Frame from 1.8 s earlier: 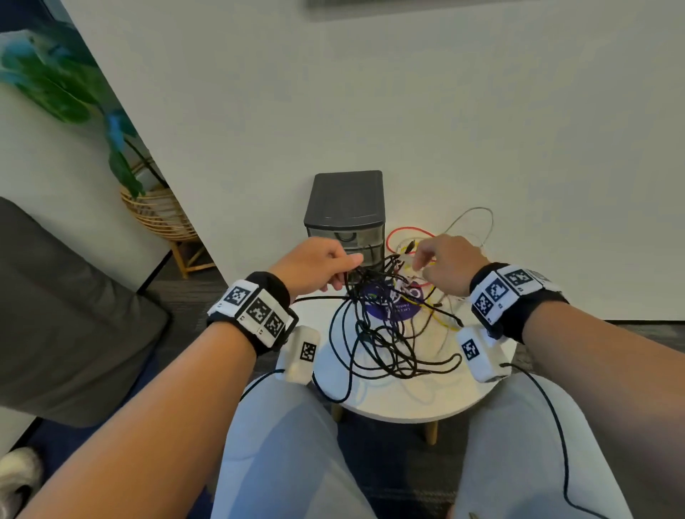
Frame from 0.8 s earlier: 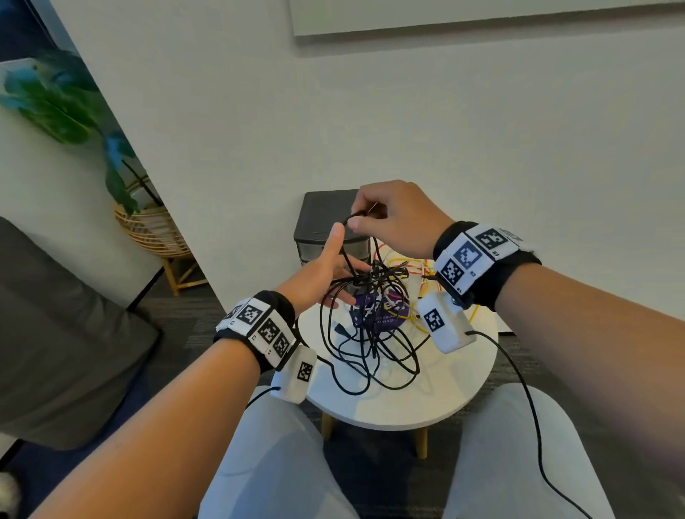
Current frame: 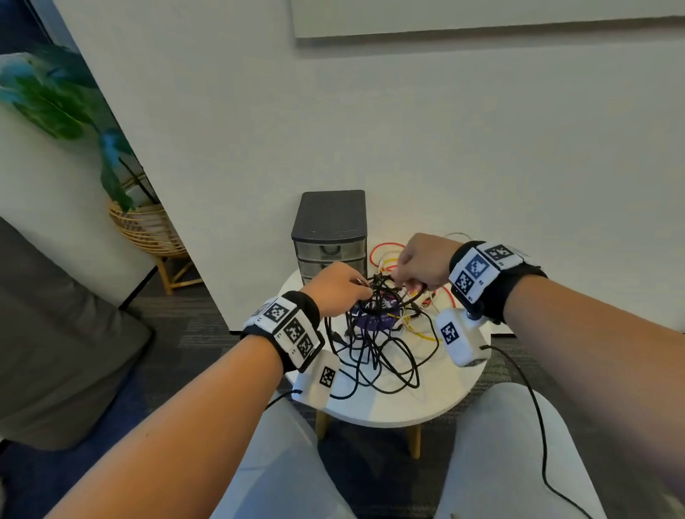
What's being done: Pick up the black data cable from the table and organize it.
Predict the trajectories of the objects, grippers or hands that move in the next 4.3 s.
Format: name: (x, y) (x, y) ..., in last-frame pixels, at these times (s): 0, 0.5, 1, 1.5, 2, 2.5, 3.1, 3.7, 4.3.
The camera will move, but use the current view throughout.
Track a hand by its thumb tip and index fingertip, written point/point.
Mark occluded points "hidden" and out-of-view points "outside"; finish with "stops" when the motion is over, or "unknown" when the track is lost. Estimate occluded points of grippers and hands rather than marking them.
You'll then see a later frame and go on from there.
thin black data cable: (377, 337) (369, 336) (373, 333) (374, 334) (368, 335) (368, 325) (372, 327) (368, 343) (378, 343)
thick black data cable: hidden hidden hidden hidden hidden hidden (378, 266) (375, 276) (463, 244)
left hand: (371, 288)/(369, 293) (356, 292)/(350, 308) (354, 293)/(355, 297) (346, 291)/(365, 285) (347, 288)/(364, 281) (374, 260)/(375, 264) (371, 268)/(378, 276) (366, 275)/(374, 277) (371, 294)/(378, 285)
right hand: (397, 277)/(404, 286) (376, 193)/(366, 207) (418, 220)/(398, 232) (402, 312)/(407, 321) (372, 289)/(380, 290) (368, 266)/(373, 274) (388, 269)/(376, 264) (390, 279)/(384, 280) (550, 221)/(543, 228)

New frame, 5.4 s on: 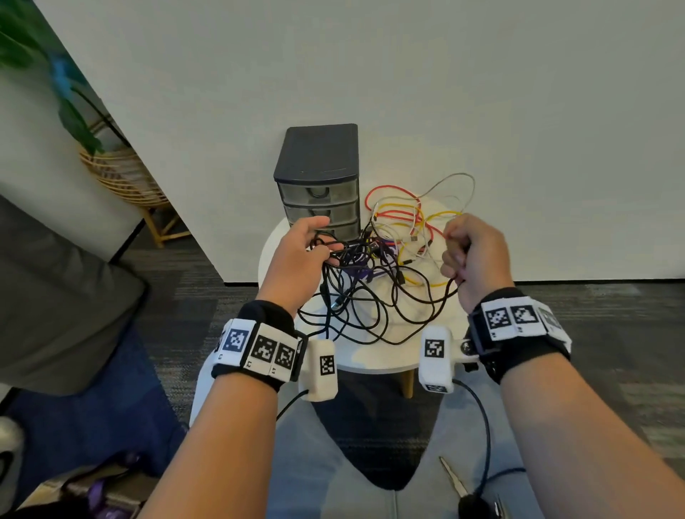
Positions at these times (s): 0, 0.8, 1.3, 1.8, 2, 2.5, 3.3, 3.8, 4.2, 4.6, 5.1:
thin black data cable: (362, 289) (364, 307) (361, 289) (361, 289) (361, 289) (345, 295) (342, 303) (347, 290) (355, 306) (373, 302) (370, 293)
thick black data cable: (412, 294) (395, 228) (385, 187) (403, 95) (398, 110) (420, 201) hidden hidden hidden (404, 188) (397, 185)
left hand: (321, 244)/(329, 218) (358, 253)/(367, 263) (361, 175)/(367, 184) (352, 108)/(372, 109) (367, 139)/(375, 150) (336, 247)/(340, 254) (334, 252)/(332, 254) (338, 231)/(347, 215) (370, 259)/(372, 256) (385, 255)/(392, 244) (375, 198)/(373, 225)
right hand: (453, 233)/(450, 237) (422, 277)/(402, 278) (416, 220)/(413, 198) (394, 198)/(416, 134) (415, 122)/(404, 143) (453, 161)/(463, 131) (372, 293)/(371, 297) (370, 241)/(377, 246) (380, 196)/(379, 200) (423, 143)/(419, 144) (425, 173)/(390, 169)

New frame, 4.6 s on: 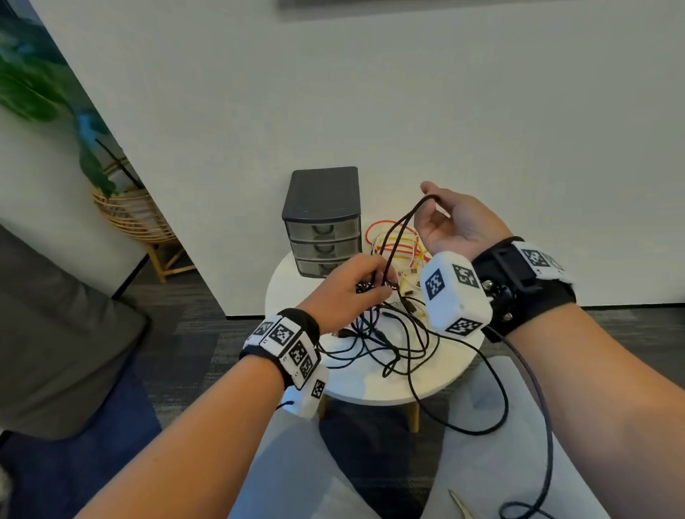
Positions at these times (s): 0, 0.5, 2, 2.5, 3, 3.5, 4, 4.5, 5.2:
thick black data cable: (405, 227) (399, 226) (483, 177) (455, 142) (391, 232) (427, 149) (355, 67) (336, 184) (398, 264)
left hand: (390, 288)/(396, 278) (379, 237)/(378, 261) (367, 293)/(367, 303) (365, 225)/(372, 260) (396, 234)/(400, 243) (361, 289)/(368, 293) (349, 208)/(365, 238) (407, 298)/(399, 305) (382, 348)/(358, 337)
right hand: (420, 188)/(417, 188) (424, 216)/(393, 213) (600, 85)/(587, 120) (479, 225)/(517, 190) (407, 212)/(413, 239) unknown

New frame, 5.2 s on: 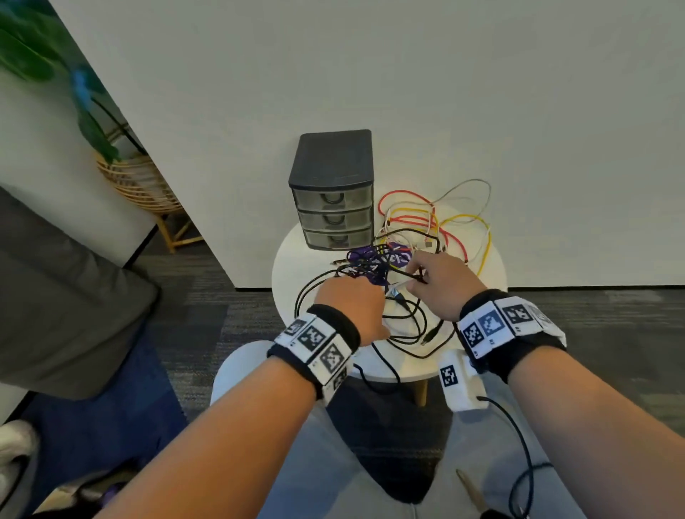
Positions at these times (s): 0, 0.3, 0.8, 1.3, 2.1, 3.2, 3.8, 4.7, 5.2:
thin black data cable: (394, 319) (391, 306) (401, 284) (376, 300) (391, 298) (381, 308) (369, 317) (373, 313) (367, 304)
thick black data cable: (412, 235) (420, 229) (367, 230) (306, 90) (371, 182) (357, 146) (237, 20) (312, 135) (266, 86)
left hand: (392, 323)/(367, 312) (372, 328)/(362, 315) (375, 198)/(360, 218) (230, 24)/(246, 48) (388, 209)/(376, 237) (373, 170)/(383, 187) outside (357, 129)/(347, 171) (291, 53)/(300, 95)
right hand: (406, 281)/(407, 274) (417, 290)/(408, 253) (401, 236)/(392, 201) (382, 267)/(392, 286) (386, 226)/(407, 245) (370, 231)/(379, 256) (389, 265)/(392, 287) (384, 247)/(392, 268) (386, 261)/(388, 252)

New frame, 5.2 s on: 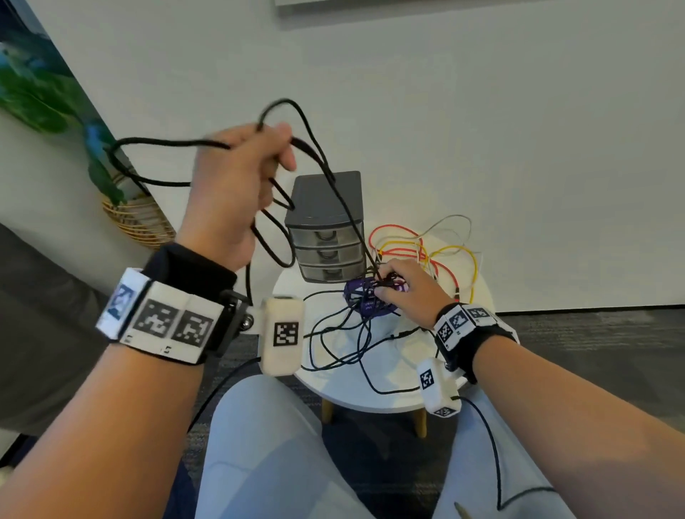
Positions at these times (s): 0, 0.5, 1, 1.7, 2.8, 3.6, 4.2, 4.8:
thin black data cable: (359, 337) (348, 347) (344, 349) (357, 350) (380, 342) stops
thick black data cable: (262, 155) (244, 123) (223, 140) (311, 223) (378, 178) (438, 152) (470, 117) (430, 241)
left hand: (284, 128)/(291, 163) (236, 72)/(260, 103) (238, 115)/(244, 127) (338, 218)/(333, 245) (385, 187)/(390, 190) (395, 146)/(399, 154) (397, 123)/(403, 131) (396, 260)/(393, 240)
right hand: (377, 294)/(378, 285) (383, 318)/(366, 299) (361, 299)/(362, 307) (366, 307)/(371, 306) (400, 183)/(404, 195) (486, 143)/(482, 136) (523, 130)/(517, 116) (459, 251)/(464, 219)

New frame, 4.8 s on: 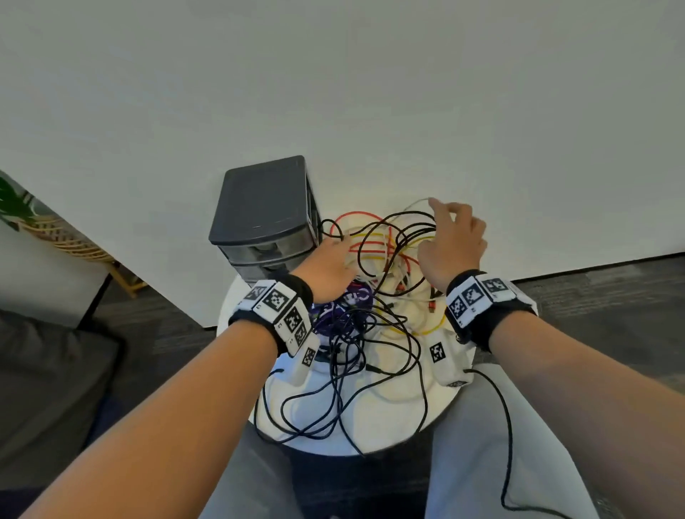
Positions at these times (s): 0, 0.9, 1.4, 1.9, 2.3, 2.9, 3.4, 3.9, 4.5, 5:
thin black data cable: (340, 380) (340, 380) (340, 380) (340, 369) (325, 396) (339, 426) (352, 424) (382, 382) (332, 370) (297, 371)
thick black data cable: (394, 238) (360, 259) stops
left hand: (356, 265)/(352, 237) (348, 268)/(351, 253) (313, 304)/(325, 291) (331, 345)/(333, 316) (323, 321)/(328, 333) (358, 335)/(356, 302) (374, 361)/(382, 356) (399, 391)/(389, 395) (322, 308)/(323, 320) (312, 328)/(318, 345)
right hand: (430, 245)/(434, 204) (403, 280)/(403, 240) (398, 262)/(412, 212) (359, 308)/(351, 309) (311, 205)/(300, 217) outside (400, 122)/(387, 102) (423, 152)/(377, 137) (335, 302)/(344, 312) outside

